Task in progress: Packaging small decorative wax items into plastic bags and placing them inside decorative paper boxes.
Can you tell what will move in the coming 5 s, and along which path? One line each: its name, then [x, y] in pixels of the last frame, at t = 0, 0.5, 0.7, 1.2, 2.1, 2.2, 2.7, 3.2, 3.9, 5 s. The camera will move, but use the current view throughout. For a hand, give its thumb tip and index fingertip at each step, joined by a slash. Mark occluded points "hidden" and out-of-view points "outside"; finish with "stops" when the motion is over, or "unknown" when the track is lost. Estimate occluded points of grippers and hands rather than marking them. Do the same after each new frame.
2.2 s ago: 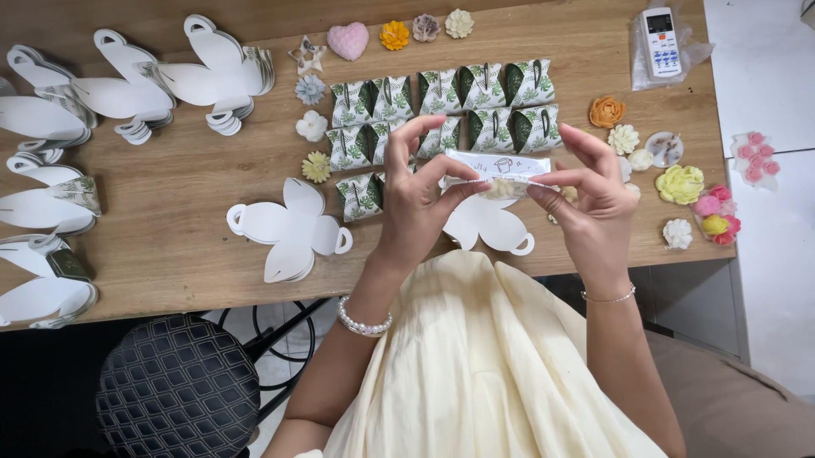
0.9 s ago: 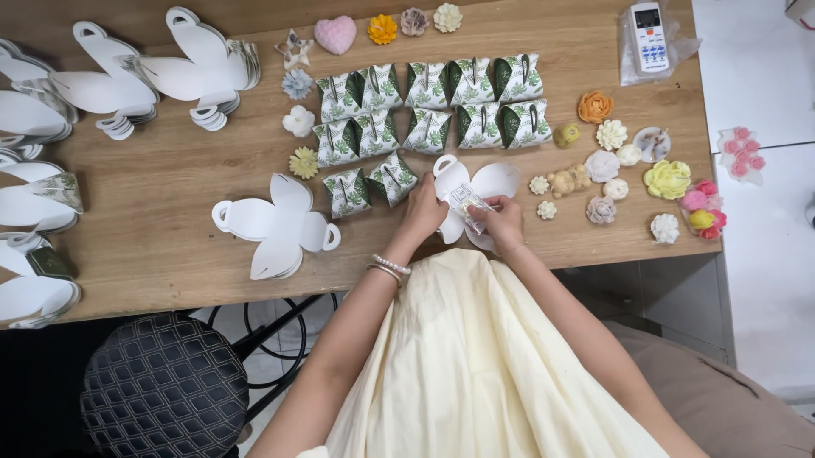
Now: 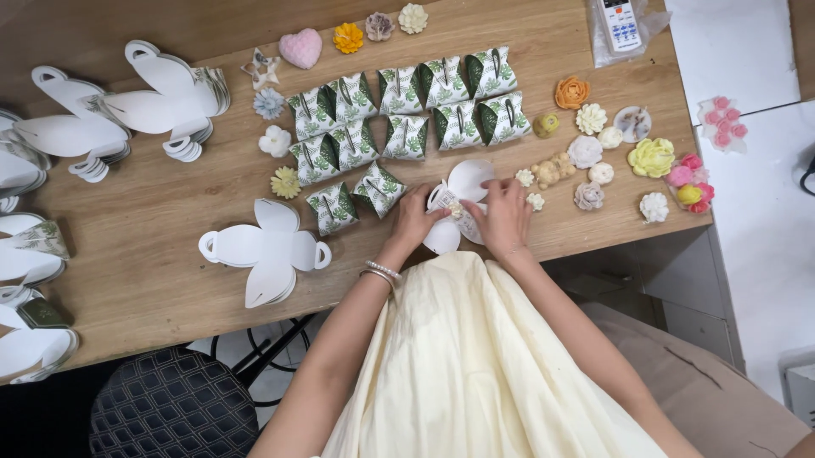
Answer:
left hand: [450, 212]/[436, 190] [449, 213]/[443, 194] [453, 218]/[442, 184] [446, 223]/[443, 194] [434, 192]/[431, 185] [437, 198]/[435, 190] [439, 205]/[438, 196] [446, 210]/[448, 194] [454, 211]/[451, 202] [446, 206]/[454, 192]
right hand: [469, 208]/[488, 191] [472, 211]/[488, 198] [465, 205]/[484, 194] [473, 195]/[477, 181] [460, 208]/[457, 188] [457, 209]/[457, 193] [458, 207]/[463, 196] [458, 209]/[460, 203] [471, 208]/[471, 204] [465, 196]/[459, 188]

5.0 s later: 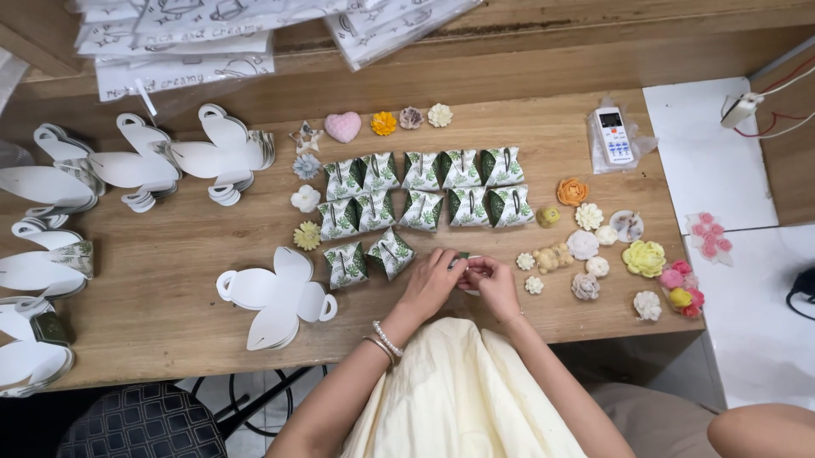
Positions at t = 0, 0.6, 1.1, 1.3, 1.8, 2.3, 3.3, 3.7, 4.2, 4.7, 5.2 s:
green leaf-print paper box: [463, 267] [453, 265] [457, 263] [455, 261] [447, 259] [444, 259] [434, 269] [440, 263] [447, 258] [424, 258] [421, 244]
left hand: [451, 275]/[459, 262] [447, 253]/[447, 246] [453, 269]/[453, 262] [445, 269]/[449, 260] [446, 263]/[439, 261] [443, 256]/[439, 256] [433, 263]/[429, 266] [438, 265]/[434, 265] [446, 255]/[440, 254] [382, 269]/[378, 267] [284, 314]/[280, 312]
right hand: [470, 271]/[464, 263] [470, 274]/[471, 270] [470, 263]/[475, 259] [456, 268]/[460, 263] [463, 265]/[452, 256] [447, 269]/[453, 256] [441, 270]/[439, 260] [452, 269]/[448, 264] [454, 260]/[452, 258] [434, 242]/[439, 242] [435, 227]/[440, 228]

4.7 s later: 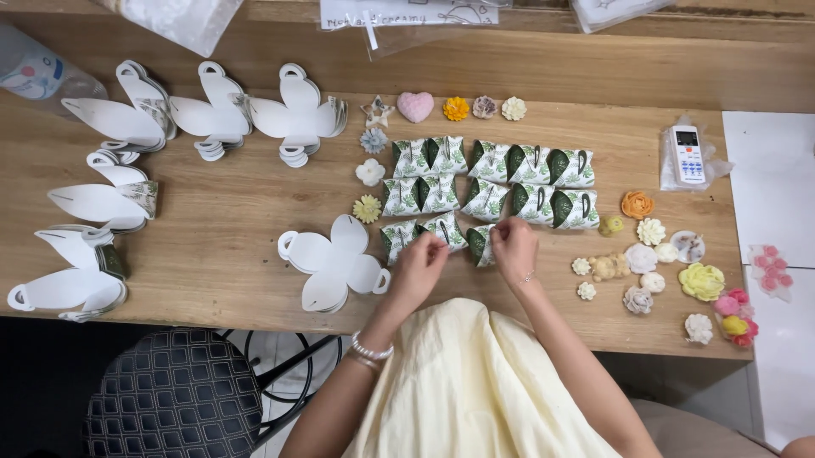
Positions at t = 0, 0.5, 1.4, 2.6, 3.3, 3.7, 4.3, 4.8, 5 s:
green leaf-print paper box: [483, 244] [481, 230] [469, 220] [475, 201] [471, 195] stops
green leaf-print paper box: [397, 239] [397, 239] [395, 225] [396, 202] stops
green leaf-print paper box: [442, 230] [442, 230] [431, 225] [433, 199] stops
green leaf-print paper box: [532, 204] [532, 204] [532, 204] [532, 192] [531, 175] [537, 167] [515, 158] stops
green leaf-print paper box: [576, 209] [576, 209] [576, 209] [576, 196] [575, 172] [579, 162] [553, 156] stops
green leaf-print paper box: [530, 164] [530, 164] [530, 164] [530, 164] [529, 136] [538, 130] [514, 120] stops
green leaf-print paper box: [572, 168] [572, 168] [572, 168] [572, 168] [576, 133] [583, 126] [548, 117] stops
left hand: [447, 248]/[441, 246] [339, 281]/[334, 279] [419, 263]/[403, 197] [511, 234]/[533, 179] [520, 196]/[536, 148] [516, 194]/[539, 141] [352, 244]/[334, 230] [299, 234]/[279, 215] [283, 193]/[276, 183]
right hand: [493, 230]/[498, 230] [494, 214]/[499, 216] [426, 254]/[494, 216] [534, 230]/[613, 202] [527, 202]/[596, 168] [538, 199]/[599, 163] [486, 242]/[485, 226] [366, 261]/[372, 246] [397, 207]/[411, 202]

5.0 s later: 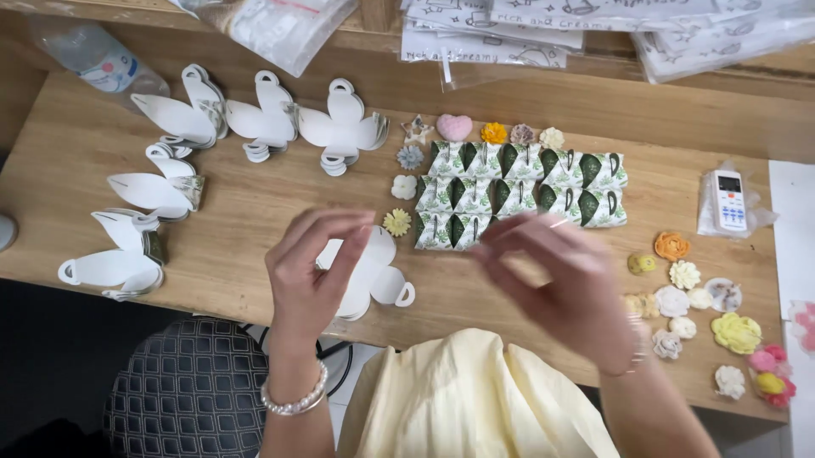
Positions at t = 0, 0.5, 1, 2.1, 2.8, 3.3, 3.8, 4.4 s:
printed plastic bag: [567, 10] [626, 29] [596, 11] outside outside [555, 107] [615, 224] [616, 286]
left hand: [369, 230]/[365, 220] [593, 63]/[604, 9] [615, 109]/[618, 58] outside outside [518, 83]/[560, 59] [573, 230]/[552, 165] [612, 296]/[597, 238]
right hand: [480, 258]/[495, 255] [705, 80]/[696, 52] [670, 97]/[671, 81] [727, 44]/outside [654, 44]/[678, 21] [717, 46]/outside [648, 279]/[660, 232] [624, 283]/[629, 257]

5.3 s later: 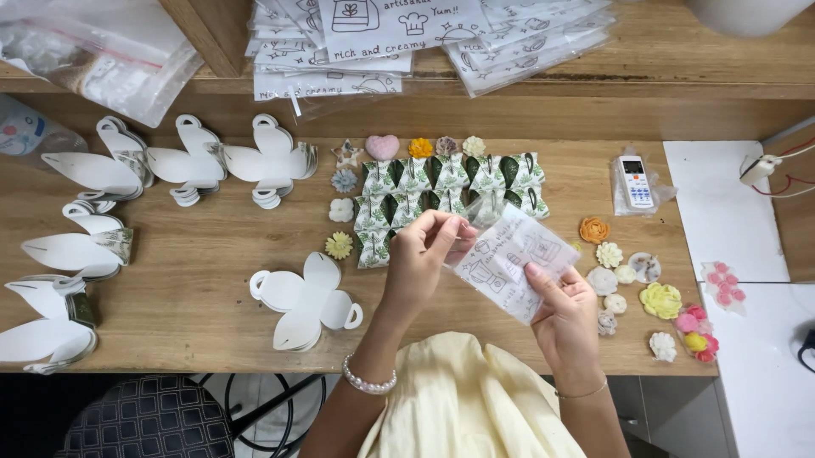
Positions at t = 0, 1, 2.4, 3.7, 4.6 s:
printed plastic bag: [514, 262] [468, 271] [517, 300] [522, 270] [518, 263]
small cream wax flower: [550, 281] [550, 281] [550, 281] [541, 263] [517, 260]
left hand: [453, 220]/[460, 226] [486, 288]/[481, 289] [525, 345]/[527, 271] [535, 306]/[522, 220] [514, 303]/[513, 206]
right hand: [533, 270]/[534, 252] [496, 288]/[499, 280] [574, 296]/[574, 298] [539, 277]/[546, 259] [511, 282]/[522, 260]

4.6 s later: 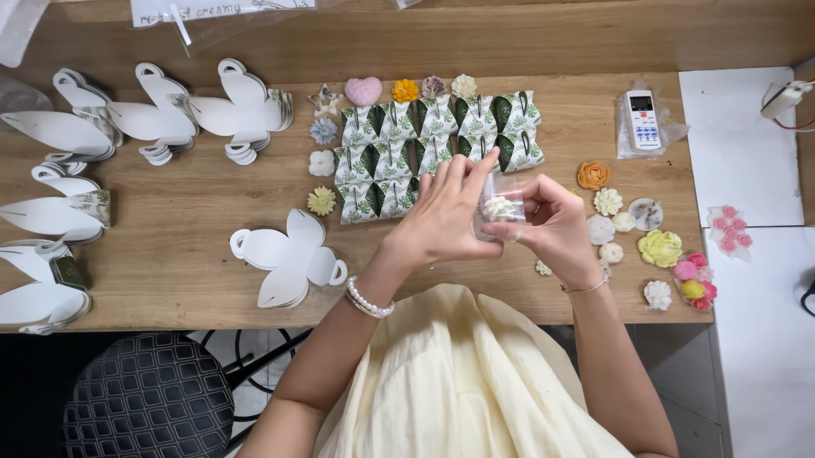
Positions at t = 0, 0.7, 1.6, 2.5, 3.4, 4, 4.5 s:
printed plastic bag: [499, 210] [482, 201] [479, 208] [467, 172] [474, 194] [477, 198] [475, 188]
small cream wax flower: [499, 207] [488, 205] [457, 204] [443, 201] [470, 218] [473, 210] [468, 198]
left hand: [494, 253]/[495, 147] [426, 175]/[438, 172] [468, 210]/[472, 199] [453, 202]/[446, 185] [445, 180]/[443, 161] [458, 191]/[452, 161] [448, 180]/[440, 178]
right hand: [492, 230]/[504, 206] [488, 220]/[488, 192] [502, 218]/[494, 196] [489, 208]/[479, 199] [518, 200]/[531, 164] [512, 185]/[527, 150] [518, 182]/[520, 175]

